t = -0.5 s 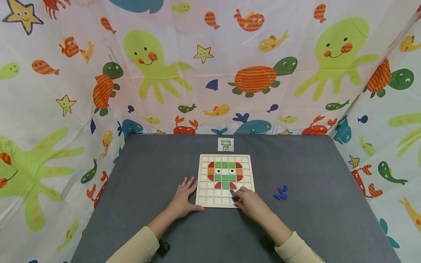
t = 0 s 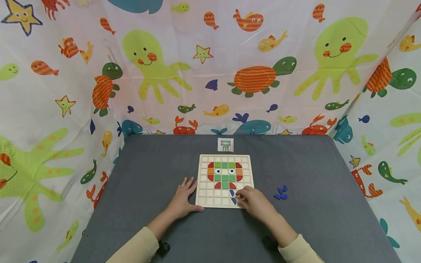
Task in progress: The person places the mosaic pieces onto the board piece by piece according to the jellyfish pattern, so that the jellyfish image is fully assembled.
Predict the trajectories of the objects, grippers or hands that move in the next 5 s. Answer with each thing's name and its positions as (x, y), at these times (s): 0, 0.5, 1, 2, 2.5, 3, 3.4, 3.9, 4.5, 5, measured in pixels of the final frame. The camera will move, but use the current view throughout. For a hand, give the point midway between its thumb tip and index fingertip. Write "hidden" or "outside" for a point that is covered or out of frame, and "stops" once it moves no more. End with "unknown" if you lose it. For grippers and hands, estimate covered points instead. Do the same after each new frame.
blue half-circle mosaic piece: (285, 188) (285, 187) (285, 187) (285, 185) (277, 180) (237, 188) (226, 192) stops
right hand: (239, 198) (275, 189) (284, 188) (283, 186) (274, 181) (236, 188) (225, 193) (224, 193) (241, 186) (278, 193)

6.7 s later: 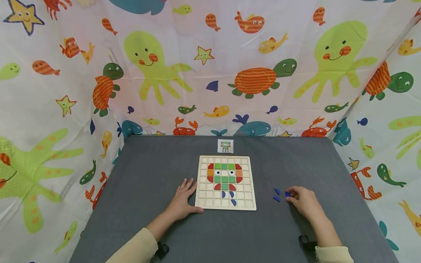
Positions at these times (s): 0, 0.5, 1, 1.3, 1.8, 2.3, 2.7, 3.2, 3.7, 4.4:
blue half-circle mosaic piece: (287, 194) (287, 194) (280, 190) (255, 192) (228, 199) (224, 201) stops
right hand: (286, 195) (286, 194) (280, 191) (254, 192) (227, 200) (223, 202) (223, 201) (245, 193) (275, 189) (276, 191)

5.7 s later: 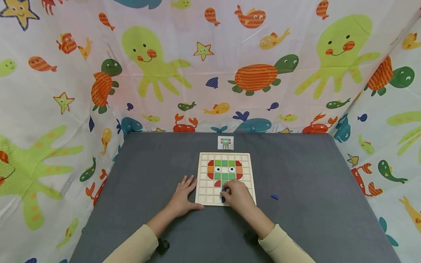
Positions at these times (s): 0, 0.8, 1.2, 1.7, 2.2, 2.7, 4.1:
right hand: (223, 190) (217, 191) (228, 187) (264, 190) (273, 194) (272, 193) unknown

